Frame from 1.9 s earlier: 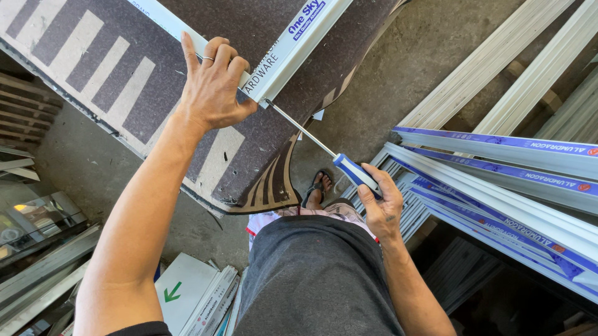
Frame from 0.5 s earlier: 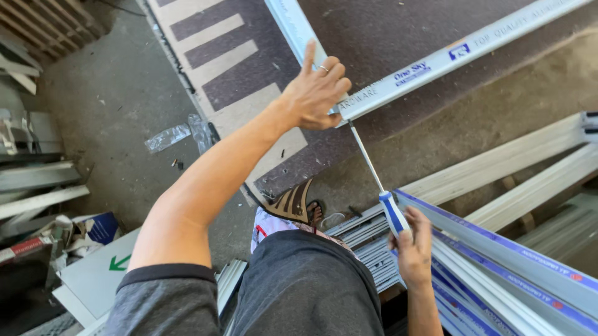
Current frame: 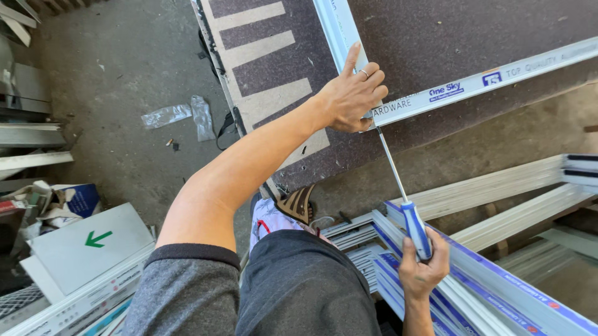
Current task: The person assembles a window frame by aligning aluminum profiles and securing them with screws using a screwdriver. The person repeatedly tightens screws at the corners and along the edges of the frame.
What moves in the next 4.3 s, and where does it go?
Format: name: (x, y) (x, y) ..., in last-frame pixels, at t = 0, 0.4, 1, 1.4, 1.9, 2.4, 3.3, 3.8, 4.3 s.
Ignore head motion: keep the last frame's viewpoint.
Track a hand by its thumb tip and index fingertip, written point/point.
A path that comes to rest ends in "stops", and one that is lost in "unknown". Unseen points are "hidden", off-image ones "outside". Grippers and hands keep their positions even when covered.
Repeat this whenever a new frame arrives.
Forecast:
blue and white handled screwdriver: (405, 198) (405, 197) (412, 192) (401, 193) (386, 189) (382, 187) (381, 189) (383, 188) (375, 188)
left hand: (368, 122)/(373, 94) (370, 122)/(373, 92) (378, 121)/(384, 91) (369, 122)/(377, 93) (357, 118)/(364, 92) (356, 116)/(363, 90) (351, 117)/(360, 89) (334, 114)/(342, 83) (307, 97)/(311, 71)
right hand: (423, 244)/(430, 229) (417, 236)/(417, 223) (428, 235)/(435, 224) (412, 228)/(420, 218) (382, 224)/(412, 217) (394, 221)/(401, 211) (401, 224)/(399, 213) (386, 228)/(408, 218) (390, 218)/(394, 211)

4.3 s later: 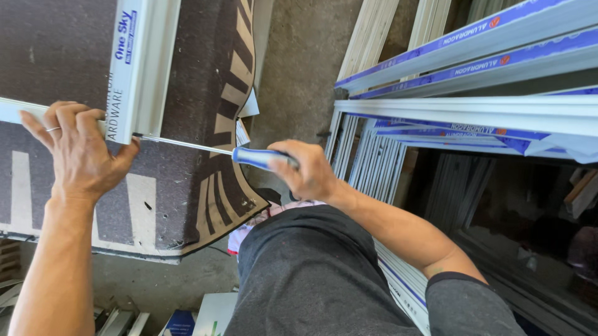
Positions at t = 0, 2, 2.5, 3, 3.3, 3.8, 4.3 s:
blue and white handled screwdriver: (229, 153) hidden hidden hidden (265, 106) (261, 119) (273, 114)
left hand: (130, 145)/(96, 130) (170, 96)/(143, 73) (173, 95)/(148, 71) (165, 111)/(141, 89) (164, 113)/(139, 89) (171, 118)/(145, 91) (171, 124)/(135, 94)

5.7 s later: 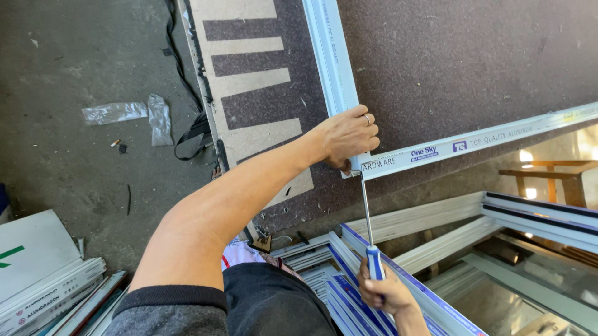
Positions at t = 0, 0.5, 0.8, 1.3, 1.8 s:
blue and white handled screwdriver: (371, 240) (380, 243) (384, 244) stops
left hand: (343, 170)/(362, 145) (351, 171)/(368, 145) (355, 170)/(371, 144) stops
right hand: (360, 276)/(362, 271) (371, 280)/(375, 273) (368, 283)/(377, 276) (373, 284)/(371, 280) (377, 285)/(379, 277)

